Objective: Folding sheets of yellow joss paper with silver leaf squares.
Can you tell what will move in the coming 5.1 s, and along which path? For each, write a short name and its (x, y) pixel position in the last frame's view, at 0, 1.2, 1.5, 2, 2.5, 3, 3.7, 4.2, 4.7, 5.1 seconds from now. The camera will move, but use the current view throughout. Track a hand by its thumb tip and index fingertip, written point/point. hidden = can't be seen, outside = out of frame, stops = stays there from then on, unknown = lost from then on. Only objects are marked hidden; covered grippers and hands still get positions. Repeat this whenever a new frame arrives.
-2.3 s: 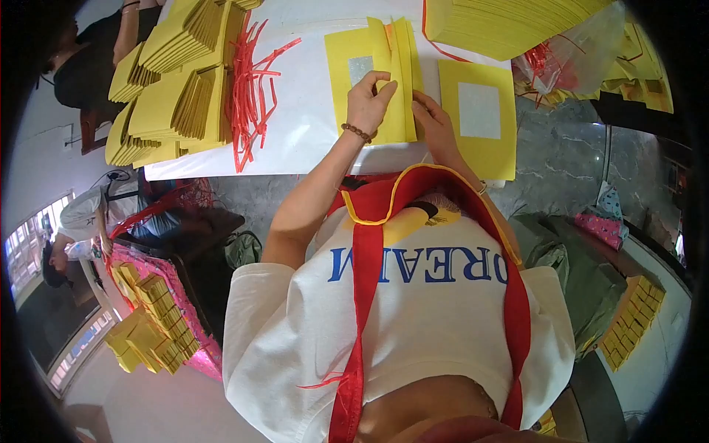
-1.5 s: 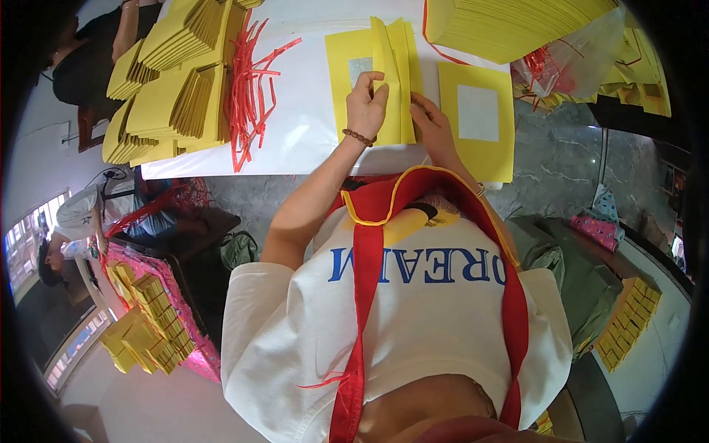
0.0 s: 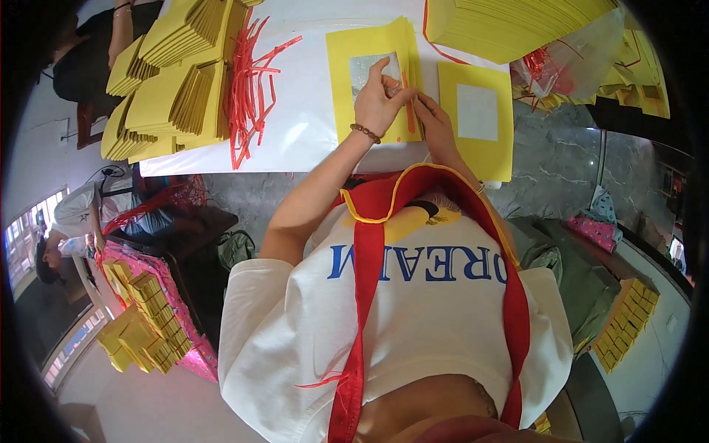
thick stack of yellow joss paper: (372, 80) (377, 83) (377, 83) (377, 83) (378, 83) (378, 82) (377, 81) (372, 88) (369, 94) (337, 50)
yellow joss sheets with orange stripe: hidden (386, 81) (470, 108) (474, 120) hidden hidden hidden hidden hidden hidden
left hand: (415, 93)/(386, 64) (417, 120)/(419, 111) (426, 123)/(433, 112) (398, 128)/(404, 119) (346, 103)/(329, 83) (359, 100)/(350, 77) (395, 79)/(398, 75) (378, 50)/(367, 38) (371, 63)/(377, 43) (279, 36)/(278, 13)
right hand: (418, 100)/(410, 93) (420, 102)/(407, 90) (509, 118)/(500, 113) (505, 126)/(503, 116) (478, 113)/(480, 96) (421, 116)/(430, 96) (417, 119)/(430, 95) (414, 126)/(423, 95) (414, 131)/(424, 96) (409, 104)/(451, 74)

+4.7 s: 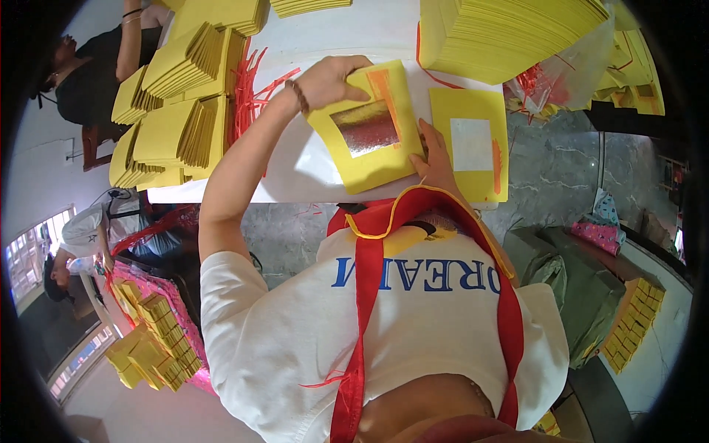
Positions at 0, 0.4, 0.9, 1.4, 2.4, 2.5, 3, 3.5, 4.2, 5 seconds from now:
thick stack of yellow joss paper: (367, 126) (333, 90) (356, 102) (369, 103) (370, 101) (368, 101) (363, 103) (351, 101) (354, 117) (349, 149)
left hand: (367, 97)/(372, 76) (278, 78)/(275, 52) (349, 138)/(356, 132) (341, 151)/(347, 153) (326, 97)/(311, 87) (333, 84)/(312, 79) (335, 82)/(334, 71) (305, 104)/(310, 89) (316, 150)/(317, 120) (313, 128)/(294, 95)
right hand: (412, 158)/(420, 123) (406, 134)/(445, 101) (388, 129)/(387, 117) (398, 130)/(403, 113) (403, 112)/(421, 89) (397, 113)/(412, 88) (406, 121)/(434, 92) (398, 133)/(410, 108) (404, 155)/(424, 120) (392, 174)/(413, 126)

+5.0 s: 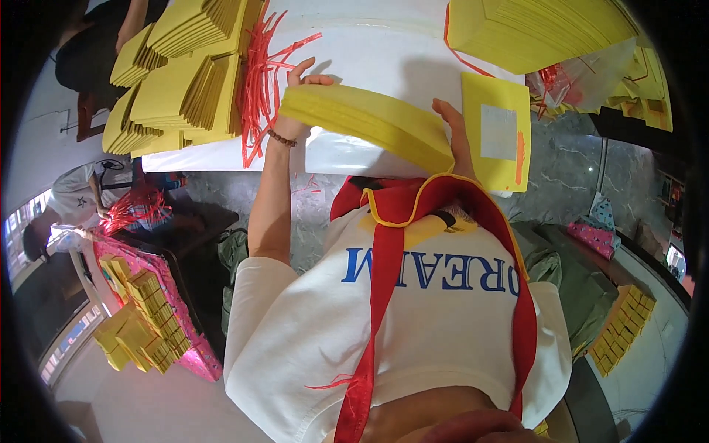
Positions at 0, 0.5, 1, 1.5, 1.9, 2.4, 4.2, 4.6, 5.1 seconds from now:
thick stack of yellow joss paper: (371, 120) (381, 95) (386, 75) (389, 73) (370, 90) (379, 92) (361, 91) stops
left hand: (331, 95)/(313, 61) (333, 83)/(325, 57) (306, 56)/(287, 35) (375, 93)/(358, 82) (349, 109)/(340, 86) (403, 88)/(378, 68) (367, 83)/(370, 74) stops
right hand: (414, 151)/(441, 103) (419, 142)/(430, 100) (424, 97)/(419, 90) (421, 103)/(407, 95) (411, 120)/(399, 110) (414, 125)/(414, 106) (406, 98)/(396, 93) (417, 91)/(397, 93) (423, 90)/(398, 87)

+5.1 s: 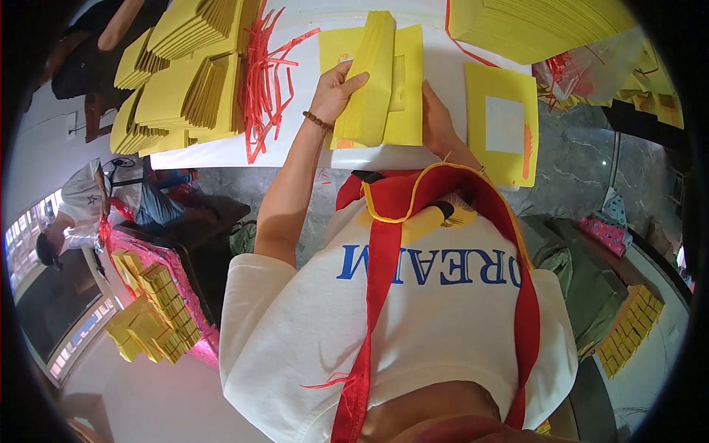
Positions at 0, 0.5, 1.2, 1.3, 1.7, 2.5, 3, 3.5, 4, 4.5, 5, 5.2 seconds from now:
thick stack of yellow joss paper: (363, 84) (362, 84) (362, 84) (363, 84) (363, 85) (310, 70) (341, 70) (352, 72) (346, 72) stops
few yellow joss sheets with silver squares: (403, 86) (404, 86) (406, 84) (406, 85) (406, 85) (393, 83) (445, 87) (462, 91) (447, 86) (452, 100) stops
left hand: (366, 75)/(370, 66) (364, 75)/(369, 64) (364, 75)/(368, 64) (366, 73)/(368, 59) (377, 77)/(385, 72) (310, 61)/(323, 36) (382, 73)/(376, 71) (389, 68)/(388, 47) (400, 60)/(406, 67) (394, 62)/(406, 61) (426, 74)/(429, 71) (427, 75)/(431, 70)
right hand: (425, 81)/(399, 79) (414, 94)/(413, 77) (418, 88)/(408, 89) (417, 89)/(408, 89) (414, 90)/(409, 90) (421, 99)/(421, 73) (477, 117)/(493, 83) (495, 127)/(520, 95) (497, 117)/(487, 107) (516, 128)/(510, 116) (507, 125)/(496, 116) (507, 127)/(493, 116)

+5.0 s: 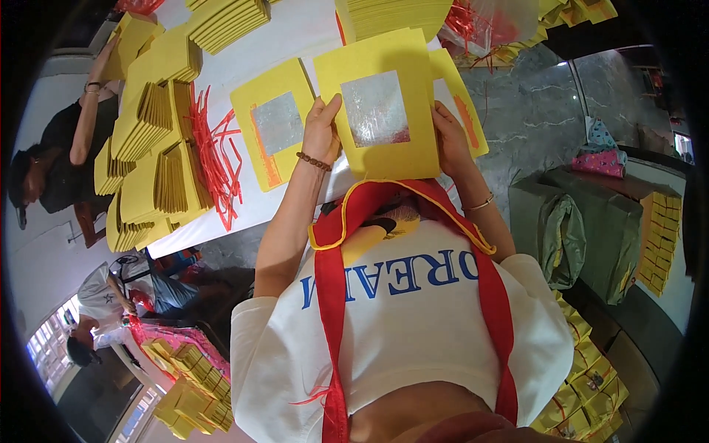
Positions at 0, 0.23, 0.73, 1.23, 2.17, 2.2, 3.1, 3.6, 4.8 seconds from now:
thin stack of yellow joss paper: (452, 106) (452, 106) (452, 106) (452, 106) (428, 103) (419, 100) (443, 118) (430, 106) (410, 107)
few yellow joss sheets with silver squares: (376, 107) (376, 107) (385, 107) (527, 109) (471, 115) (471, 115) hidden hidden hidden
left hand: (338, 97)/(340, 92) (339, 97)/(343, 91) (356, 101)/(343, 87) (376, 109)/(367, 100) (388, 110)/(381, 93) (378, 110)/(371, 92) (403, 115)/(399, 98) (391, 94)/(382, 27) (377, 100)/(379, 86)
right hand: (431, 107)/(417, 103) (431, 109)/(415, 105) (443, 104)/(420, 100) (528, 126)/(517, 111) (492, 126)/(483, 117) (493, 126)/(485, 117) (463, 116)/(447, 112) (458, 121)/(445, 102) (460, 123)/(459, 108)

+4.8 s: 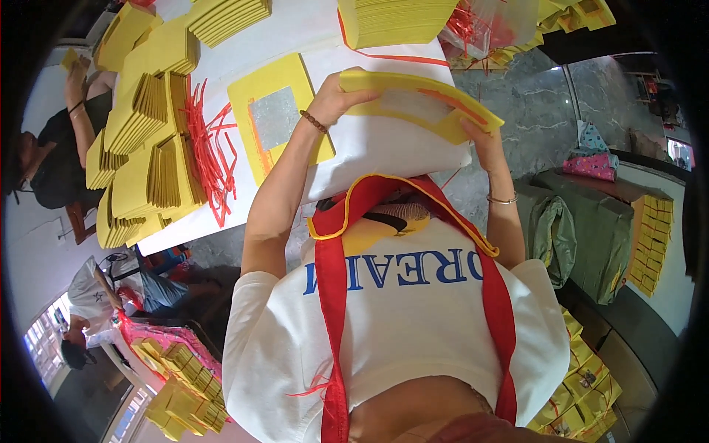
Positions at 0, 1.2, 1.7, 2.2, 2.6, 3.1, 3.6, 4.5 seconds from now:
thin stack of yellow joss paper: (419, 102) (437, 112) (417, 118) (413, 112) stops
left hand: (377, 97)/(379, 83) (370, 107)/(383, 87) (389, 146)/(404, 132) (383, 141)/(388, 131) (384, 117)/(374, 114) (377, 111)/(362, 94) (424, 130)/(427, 99) (419, 130)/(420, 100)
right hand: (458, 123)/(457, 108) (465, 138)/(460, 130) (447, 150)/(434, 140) (448, 140)/(444, 131) (441, 115)/(443, 111) (439, 114)/(450, 103) (438, 111)/(445, 104) (413, 156)/(417, 129)

